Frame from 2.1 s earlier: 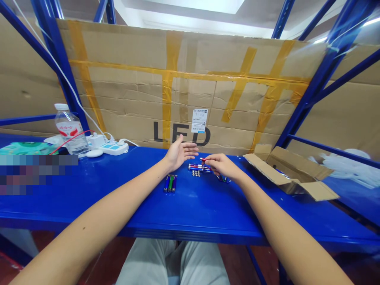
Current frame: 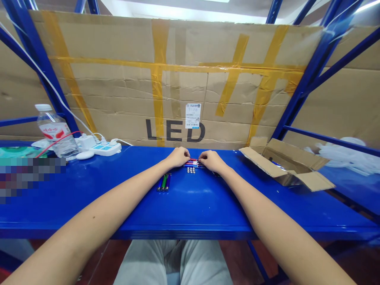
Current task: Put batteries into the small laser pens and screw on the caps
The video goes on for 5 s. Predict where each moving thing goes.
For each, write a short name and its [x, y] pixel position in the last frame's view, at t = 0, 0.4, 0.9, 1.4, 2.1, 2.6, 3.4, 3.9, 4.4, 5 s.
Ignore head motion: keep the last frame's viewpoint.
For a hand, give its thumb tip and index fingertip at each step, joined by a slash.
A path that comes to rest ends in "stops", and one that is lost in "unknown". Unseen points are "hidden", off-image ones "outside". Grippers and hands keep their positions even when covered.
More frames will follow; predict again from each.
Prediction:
blue laser pen: [168, 182] [168, 182] [168, 182] [172, 184] [209, 157] [205, 160] [202, 162] [199, 164] stops
silver button battery: [188, 170] [188, 170] hidden hidden hidden hidden [186, 172] [190, 162] [196, 163] hidden
left hand: [190, 158]/[191, 160] [189, 158]/[190, 161] [174, 168]/[176, 170] [169, 172]/[172, 173] [193, 179]/[189, 175] [189, 169]/[189, 171] [183, 171]/[185, 173] [189, 162]/[190, 164] [196, 164]/[199, 166] [186, 174]/[187, 174]
right hand: [200, 160]/[198, 162] [201, 161]/[199, 163] [189, 165]/[184, 167] [172, 182]/[172, 184] [206, 160]/[210, 157] [203, 161]/[208, 160] [199, 166]/[202, 161] [198, 170]/[198, 171] stops

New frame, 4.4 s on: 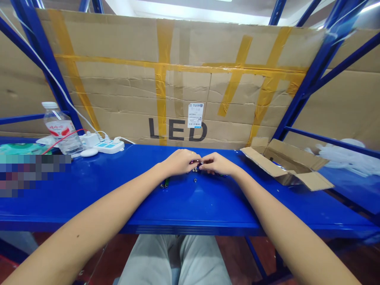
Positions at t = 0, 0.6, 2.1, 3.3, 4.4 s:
left hand: [198, 162]/[201, 164] [188, 172]/[189, 172] [184, 171]/[188, 172] [196, 164]/[199, 165] [196, 157]/[198, 156]
right hand: [200, 168]/[199, 170] [201, 170]/[198, 170] [203, 173]/[199, 172] [202, 167]/[203, 170] [198, 160]/[196, 161]

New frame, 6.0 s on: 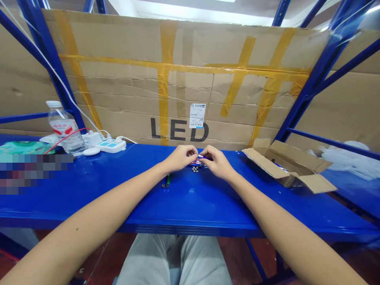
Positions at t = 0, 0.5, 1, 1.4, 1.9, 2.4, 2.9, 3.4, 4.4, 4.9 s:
blue laser pen: [201, 156] [203, 158] [200, 158] [201, 158] [199, 153] [188, 149] [191, 149] [198, 156] stops
blue pen cap with keychain: hidden hidden hidden hidden hidden [213, 171] [208, 168] [205, 158] stops
left hand: [197, 156]/[198, 158] [197, 157]/[198, 159] [199, 158]/[198, 161] [199, 159]/[199, 161] [192, 146]/[190, 147] [192, 141]/[191, 143] [200, 151]/[198, 152] [203, 158]/[203, 160] [202, 160]/[201, 160] [200, 158]/[201, 150]
right hand: [202, 159]/[202, 158] [199, 160]/[202, 158] [202, 156]/[204, 164] [199, 159]/[200, 158] [214, 165]/[219, 168] [214, 173]/[217, 173] [211, 171]/[213, 173] [206, 156]/[209, 159] stops

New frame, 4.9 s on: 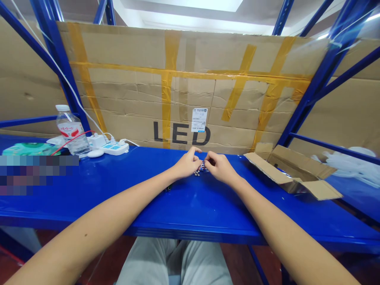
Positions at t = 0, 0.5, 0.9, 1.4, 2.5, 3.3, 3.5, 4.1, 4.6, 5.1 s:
blue laser pen: [199, 162] [200, 159] [200, 155] [201, 160] [205, 160] stops
left hand: [201, 162]/[203, 153] [200, 159]/[198, 159] [197, 152]/[197, 153] [204, 162]/[205, 161] [177, 135]/[195, 143] [179, 135]/[194, 143] [179, 135]/[195, 145] stops

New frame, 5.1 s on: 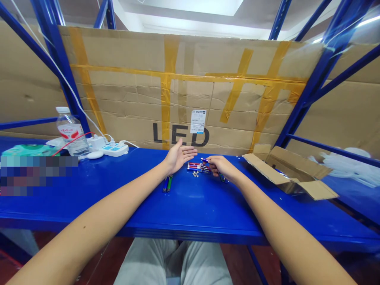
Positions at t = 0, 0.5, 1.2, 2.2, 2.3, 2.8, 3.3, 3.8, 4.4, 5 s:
blue laser pen: [205, 160] [205, 160] [206, 160] [205, 161] [205, 161] [207, 158] [208, 155] [204, 157] [201, 158] [198, 155]
left hand: [181, 138]/[195, 147] [181, 138]/[195, 147] [181, 137]/[195, 147] [180, 136]/[195, 146] [180, 137]/[195, 146] [181, 137]/[195, 147] [182, 137]/[195, 149] [198, 152]/[198, 154] [198, 159]/[197, 157] [193, 155]/[193, 156]

